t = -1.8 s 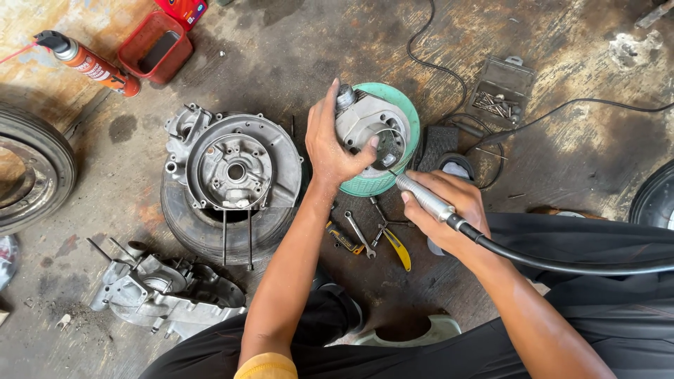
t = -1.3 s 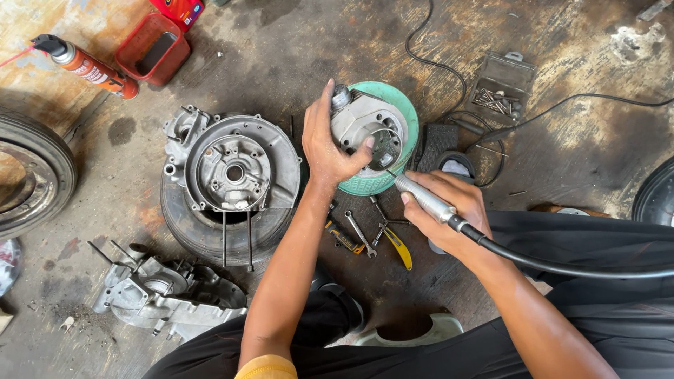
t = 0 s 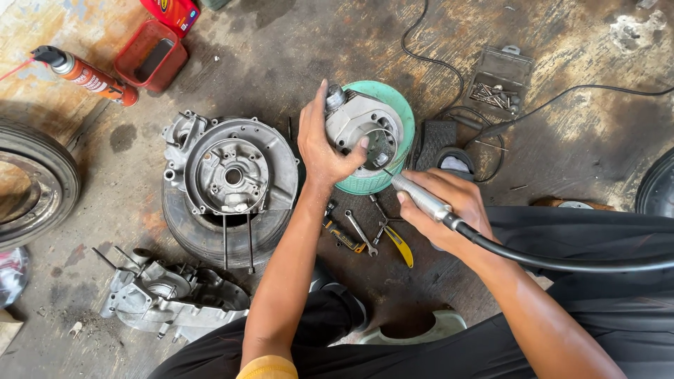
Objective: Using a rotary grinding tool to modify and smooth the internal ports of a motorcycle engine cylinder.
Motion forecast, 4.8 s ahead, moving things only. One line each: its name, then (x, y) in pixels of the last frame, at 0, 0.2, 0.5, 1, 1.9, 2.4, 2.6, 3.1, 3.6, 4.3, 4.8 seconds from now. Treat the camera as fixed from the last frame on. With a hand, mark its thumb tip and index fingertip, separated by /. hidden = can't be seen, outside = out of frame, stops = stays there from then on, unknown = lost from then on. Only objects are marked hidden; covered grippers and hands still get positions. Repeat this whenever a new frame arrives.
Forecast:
silver rotary grinder handpiece with flexible shaft: (422, 198) (426, 200) (425, 198) (424, 200) (422, 198) (489, 253) (505, 247) (497, 243) (475, 238) (464, 238) (491, 218)
left hand: (370, 145)/(325, 83) (370, 144)/(325, 83) (370, 145)/(325, 82) (370, 144)/(325, 83) (371, 143)/(326, 82) (358, 134)/(321, 82) (361, 141)/(326, 83) (359, 142)/(329, 82) (341, 141)/(318, 83) (334, 142)/(315, 92) (350, 150)/(307, 123)
right hand: (402, 199)/(401, 178) (404, 200)/(404, 180) (406, 197)/(402, 178) (404, 198)/(402, 179) (401, 196)/(402, 178) (450, 240)/(461, 205) (466, 236)/(477, 204) (461, 235)/(469, 206) (440, 235)/(450, 202) (435, 236)/(439, 203) (457, 210)/(469, 180)

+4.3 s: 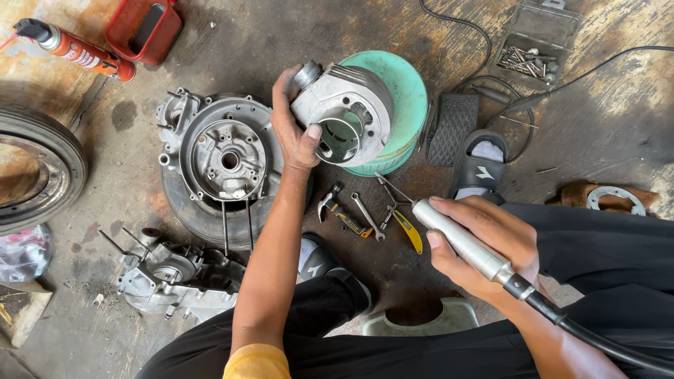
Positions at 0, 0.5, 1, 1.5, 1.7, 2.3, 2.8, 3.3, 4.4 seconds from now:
finned metal engine cylinder: (344, 114) (351, 107) (358, 105) (344, 117) (337, 123) stops
silver rotary grinder handpiece with flexible shaft: (463, 241) (496, 220) (498, 200) (457, 213) (453, 214) (446, 213) (433, 215) (422, 208) (418, 207)
left hand: (319, 129)/(300, 68) (341, 135)/(293, 105) (365, 142)/(308, 118) (347, 168)/(287, 88) (341, 183)/(299, 107) (355, 176)/(309, 91) stops
right hand: (431, 237)/(437, 201) (458, 208)/(473, 174) (472, 179)/(475, 162) (432, 203)/(435, 179) (427, 206)/(430, 184) (421, 206)/(422, 184) (412, 209)/(411, 183) (401, 206)/(402, 179) (399, 208)/(400, 179)

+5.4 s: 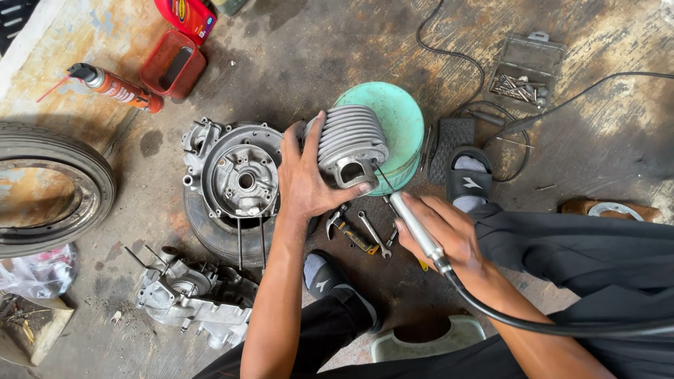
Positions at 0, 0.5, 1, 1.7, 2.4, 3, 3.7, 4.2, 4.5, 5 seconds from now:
silver rotary grinder handpiece with flexible shaft: (417, 226) (422, 216) (501, 210) (484, 161) (465, 165) (484, 171) (461, 191) (450, 184) stops
left hand: (369, 189)/(323, 116) (373, 191)/(321, 119) (379, 186)/(313, 133) (382, 162)/(318, 134) (391, 165)/(335, 126) (389, 167)/(333, 127) (385, 172)/(331, 131) stops
right hand: (400, 228)/(401, 199) (401, 211)/(401, 189) (470, 208)/(473, 175) (462, 169)/(450, 137) (445, 175)/(430, 150) (464, 178)/(449, 156) (436, 185)/(433, 167) (425, 182)/(423, 163) stops

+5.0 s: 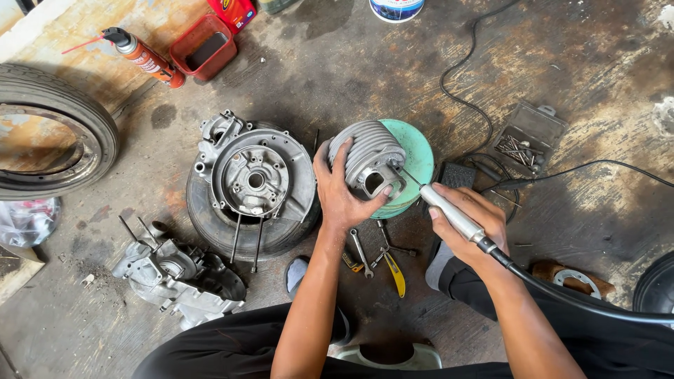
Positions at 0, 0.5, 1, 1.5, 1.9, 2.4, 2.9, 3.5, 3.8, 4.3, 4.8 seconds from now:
silver rotary grinder handpiece with flexible shaft: (453, 213) (453, 214) (457, 216) (456, 218) (443, 206) (440, 204) (440, 208) (444, 214) stops
right hand: (432, 206)/(434, 188) (434, 207)/(432, 189) (436, 209)/(436, 191) (437, 210)/(434, 192) (426, 205)/(422, 181) (423, 201)/(421, 180) (422, 206)/(421, 181) (427, 207)/(425, 187) stops

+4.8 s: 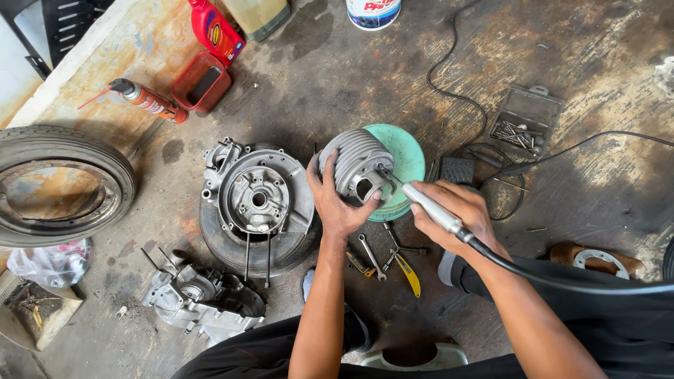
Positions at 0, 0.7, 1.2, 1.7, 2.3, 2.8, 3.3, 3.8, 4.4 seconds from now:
finned metal engine cylinder: (356, 168) (353, 170) (359, 173) (360, 174) (363, 174) (366, 176) (368, 176) stops
silver rotary grinder handpiece with flexible shaft: (433, 208) (487, 216) (475, 217) (476, 216) (476, 213) (475, 211) (476, 211) (475, 210) (482, 213)
left hand: (383, 195)/(338, 154) (363, 191)/(322, 158) (348, 192)/(321, 161) (349, 193)/(321, 163) (363, 193)/(324, 167) (367, 192)/(327, 166) (368, 191)/(329, 166) (359, 192)/(331, 166) (359, 198)/(334, 166)
right hand: (416, 207)/(411, 185) (461, 203)/(460, 179) (449, 202)/(451, 182) (450, 201)/(451, 181) (450, 199)/(454, 177) (447, 198)/(451, 179) (445, 197)/(448, 178) (444, 199)/(446, 177) (452, 208)/(462, 177)

